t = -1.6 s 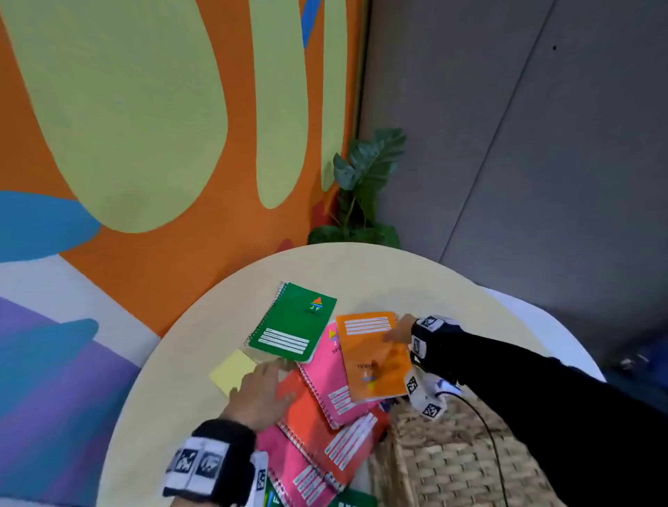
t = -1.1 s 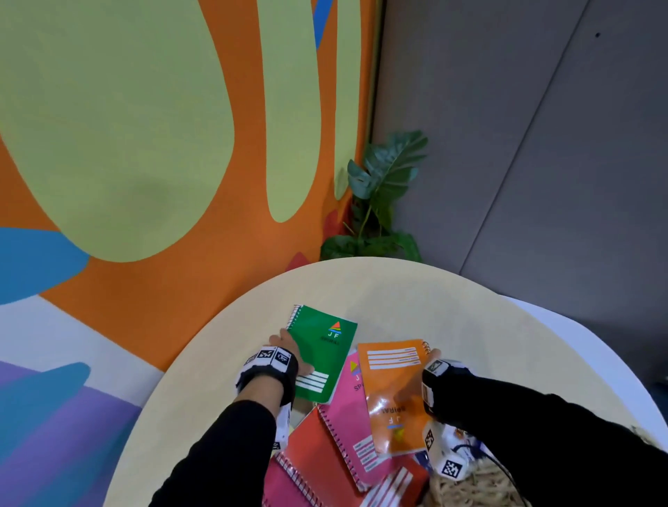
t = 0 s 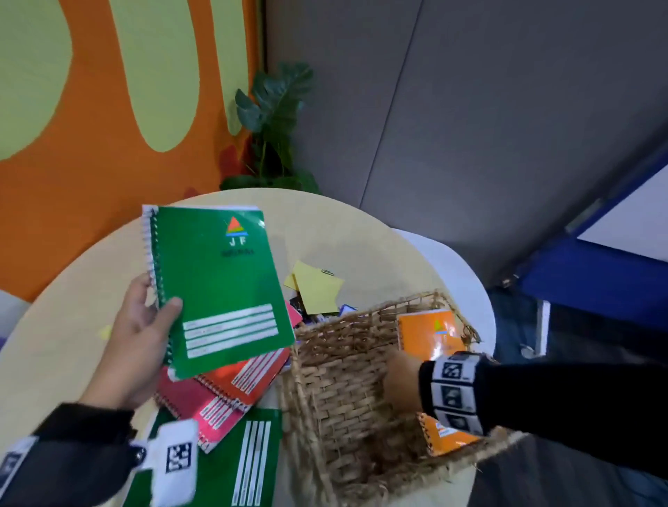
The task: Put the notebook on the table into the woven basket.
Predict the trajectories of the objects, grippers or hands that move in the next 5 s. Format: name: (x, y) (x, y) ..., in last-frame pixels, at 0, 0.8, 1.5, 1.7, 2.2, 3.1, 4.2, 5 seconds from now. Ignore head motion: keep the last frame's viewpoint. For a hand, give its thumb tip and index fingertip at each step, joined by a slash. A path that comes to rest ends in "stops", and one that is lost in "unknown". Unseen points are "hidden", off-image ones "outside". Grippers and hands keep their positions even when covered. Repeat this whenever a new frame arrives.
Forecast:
orange spiral notebook: (434, 353) (386, 342) (386, 342) (386, 342) (386, 342) (386, 342) hidden hidden
green spiral notebook: (217, 290) (380, 348) (421, 398) (432, 355) stops
pink spiral notebook: (293, 315) (293, 315) (293, 315) (293, 315) (236, 293) (383, 307) hidden hidden
pink spiral notebook: (200, 408) (200, 408) (200, 408) (195, 404) (172, 403) (146, 371) (421, 382) (394, 402)
red-orange spiral notebook: (245, 378) (245, 378) (245, 378) (245, 378) (245, 378) (245, 378) (245, 378) (240, 338)
left hand: (177, 297)/(183, 275) (286, 352)/(293, 328) (167, 394)/(153, 406) (162, 389)/(159, 401) (145, 381)/(146, 389) (95, 377)/(96, 385) (253, 351)/(256, 361) (206, 356)/(209, 355)
right hand: (404, 391)/(400, 383) (409, 342)/(389, 319) (416, 356)/(425, 345) (313, 325)/(317, 317) (215, 346)/(224, 342) (411, 320)/(403, 303) (446, 369)/(428, 359) (357, 394)/(357, 385)

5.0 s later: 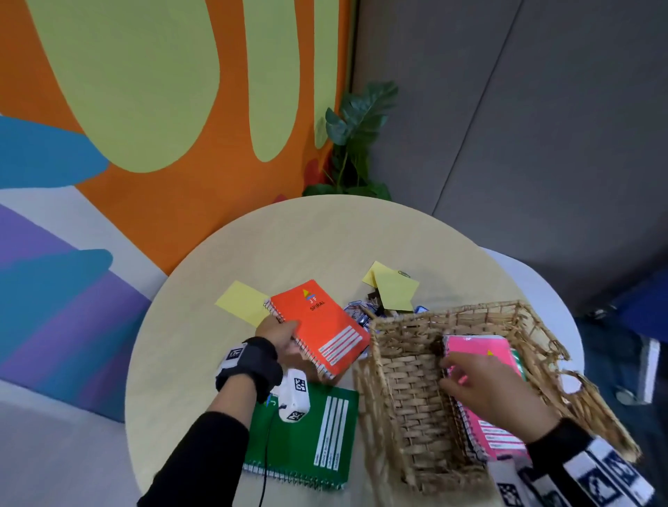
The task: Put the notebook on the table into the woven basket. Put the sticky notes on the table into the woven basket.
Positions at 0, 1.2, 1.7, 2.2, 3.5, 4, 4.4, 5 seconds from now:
red-orange spiral notebook: (317, 327) (175, 364) (221, 339) (268, 313) (525, 392) (498, 368) stops
green spiral notebook: (303, 434) (292, 433) (469, 353) (577, 364) (461, 383) stops
yellow sticky note pad: (243, 302) (243, 302) (243, 302) (243, 302) (243, 302) (243, 302) (258, 304) (258, 310)
yellow sticky note pad: (397, 289) (397, 289) (397, 289) (397, 289) (397, 289) (397, 289) (397, 289) (375, 282)
left hand: (299, 333)/(301, 332) (126, 397)/(119, 395) unknown
right hand: (440, 380)/(439, 374) (302, 435)/(315, 394) (507, 353)/(501, 318) (614, 361)/(614, 339) (544, 381)/(536, 371) (481, 329)/(480, 306) (376, 265)/(392, 258) (383, 288)/(387, 284)

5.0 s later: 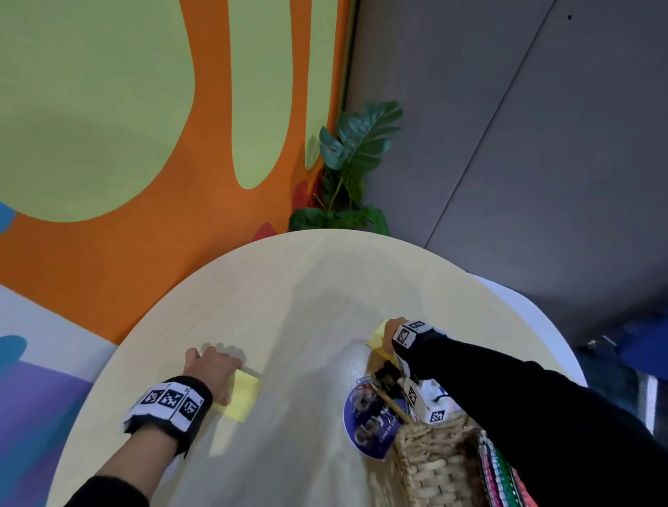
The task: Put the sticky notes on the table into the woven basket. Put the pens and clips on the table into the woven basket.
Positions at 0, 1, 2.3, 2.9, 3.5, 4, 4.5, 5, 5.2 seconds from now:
yellow sticky note pad: (240, 395) (390, 463) outside outside outside outside outside hidden hidden
yellow sticky note pad: (388, 350) outside (463, 464) (463, 464) (463, 464) hidden hidden hidden hidden
yellow sticky note pad: (375, 339) (375, 339) (375, 339) (358, 307) (314, 398) outside outside outside outside
white marker with black cap: hidden (410, 388) (410, 388) (410, 388) (401, 389) (516, 367) (613, 489) outside outside
left hand: (221, 388)/(235, 367) (417, 497)/(429, 481) (379, 350)/(391, 324) (347, 318)/(336, 305) (298, 407)/(306, 404) (466, 460)/(482, 462) (462, 470)/(466, 473) (379, 468)/(390, 462) outside
right hand: (400, 361)/(404, 355) (492, 494)/(513, 459) (503, 460)/(509, 433) (409, 354)/(428, 353) (399, 373)/(410, 358) (529, 352)/(544, 362) (646, 490)/(665, 503) outside outside

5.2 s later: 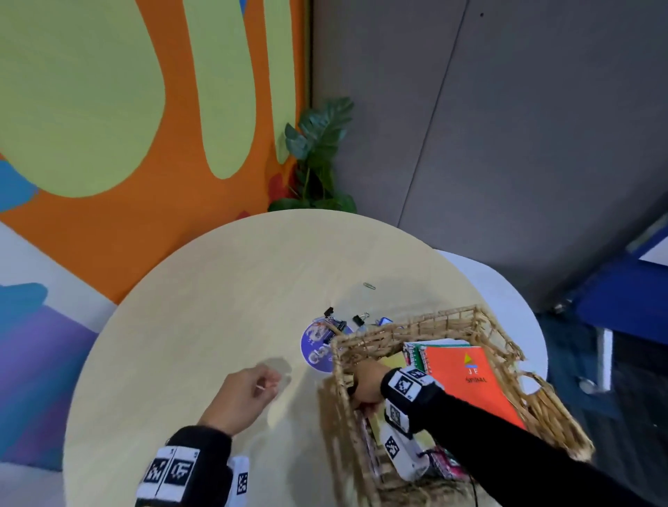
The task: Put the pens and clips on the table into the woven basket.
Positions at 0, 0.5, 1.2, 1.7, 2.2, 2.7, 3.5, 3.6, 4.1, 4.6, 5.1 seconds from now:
white marker with black cap: (360, 413) (371, 444) stops
tan wooden pen: (334, 328) (334, 328) (334, 328) (334, 328) (334, 328) (334, 328) (334, 328) (334, 328) (347, 339) (310, 326) (285, 344)
black binder clip: (329, 312) (329, 312) (348, 305) (366, 299) (362, 391) (350, 378) stops
black binder clip: hidden hidden hidden hidden (315, 311) (337, 354) (362, 385) stops
left hand: (274, 390)/(282, 384) (315, 326)/(313, 325) (320, 332)/(321, 334) (320, 333)/(328, 334) (319, 314)/(320, 312) (338, 358)/(342, 353) (303, 342)/(308, 339) (304, 337)/(309, 335) (335, 330)/(341, 326) (296, 326)/(300, 323) (279, 364)/(280, 358)
right hand: (352, 407)/(362, 405) (353, 292)/(358, 297) (332, 306)/(332, 306) (369, 301)/(360, 303) (377, 387)/(368, 391) (360, 359)/(349, 348) (373, 377)/(378, 381) (374, 351)/(380, 359) (356, 299)/(357, 297) (347, 328)/(328, 319) (340, 317)/(337, 311)

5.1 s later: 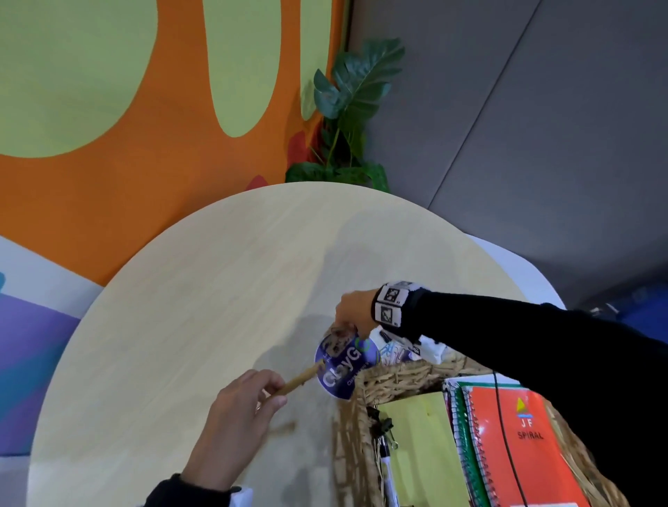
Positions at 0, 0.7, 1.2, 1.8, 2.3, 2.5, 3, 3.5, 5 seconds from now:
tan wooden pen: (296, 382) (393, 466) hidden hidden hidden hidden hidden hidden hidden
pink paper clip: (353, 311) (353, 311) (353, 311) (353, 311) hidden hidden hidden (396, 282) hidden
left hand: (287, 402)/(289, 402) (404, 495)/(395, 451) (409, 497)/outside (426, 451)/(411, 454) (317, 332)/(323, 328) (323, 318)/(330, 315) (330, 321)/(335, 318) (339, 326)/(331, 322) (418, 477)/(422, 482)
right hand: (366, 334)/(363, 326) (408, 423)/(398, 422) (484, 436)/(476, 420) (459, 373)/(460, 370) (354, 294)/(362, 290) (365, 308)/(367, 304) (355, 307)/(359, 300) (403, 280)/(406, 286) (502, 460)/(509, 467)

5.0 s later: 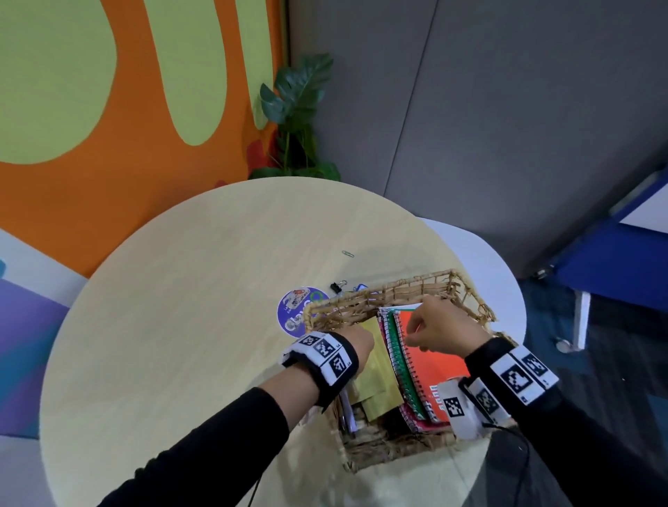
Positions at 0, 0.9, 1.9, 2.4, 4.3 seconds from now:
black binder clip: (336, 287) (336, 287) (327, 251) (338, 310) hidden
green paper clip: (348, 254) hidden (355, 334) hidden hidden
left hand: (355, 369)/(352, 363) (326, 277)/(323, 271) (330, 256)/(327, 252) (330, 319)/(327, 321) (295, 288)/(294, 291)
right hand: (408, 339)/(414, 345) (351, 260)/(353, 251) (351, 329)/(349, 329) (362, 371)/(366, 367) (351, 288)/(351, 277)

